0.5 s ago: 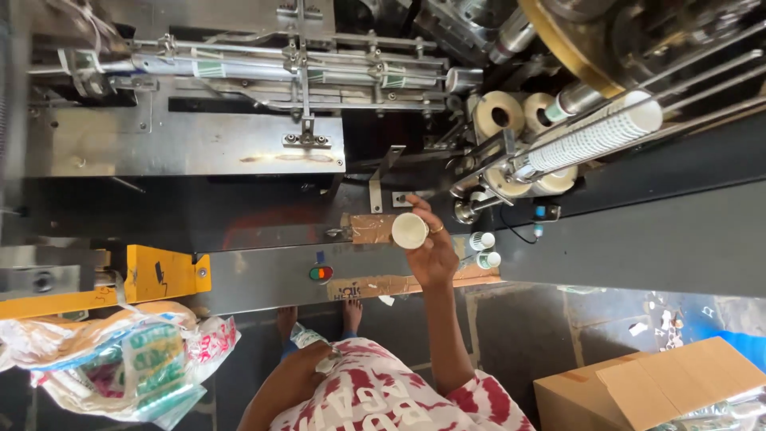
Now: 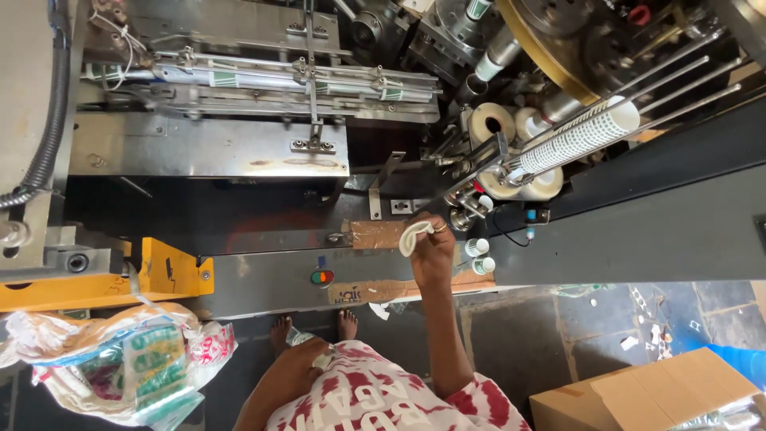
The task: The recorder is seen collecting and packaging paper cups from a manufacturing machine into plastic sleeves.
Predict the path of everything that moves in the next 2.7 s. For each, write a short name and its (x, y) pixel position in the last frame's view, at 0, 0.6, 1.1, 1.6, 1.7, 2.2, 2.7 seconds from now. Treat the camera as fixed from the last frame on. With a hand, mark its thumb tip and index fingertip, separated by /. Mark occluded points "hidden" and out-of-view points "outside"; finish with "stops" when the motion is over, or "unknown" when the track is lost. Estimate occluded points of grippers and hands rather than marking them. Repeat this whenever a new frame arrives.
white paper cup: (415, 237) (459, 81) hidden hidden hidden hidden hidden
plastic sleeve of stacked paper cups: (308, 344) (323, 344) (336, 331) (348, 318) (347, 315) (355, 333) (353, 344)
left hand: (321, 373)/(328, 352) (312, 337)/(323, 327) (330, 329)/(333, 326) (340, 350)/(339, 319) (338, 333)/(333, 308) (340, 331)/(343, 328) (349, 347)/(348, 333)
right hand: (419, 233)/(418, 230) (412, 122)/(403, 124) (319, 340)/(314, 331) (359, 302)/(354, 304) (371, 298)/(370, 305) (360, 334)/(350, 322) (352, 335)/(351, 336)

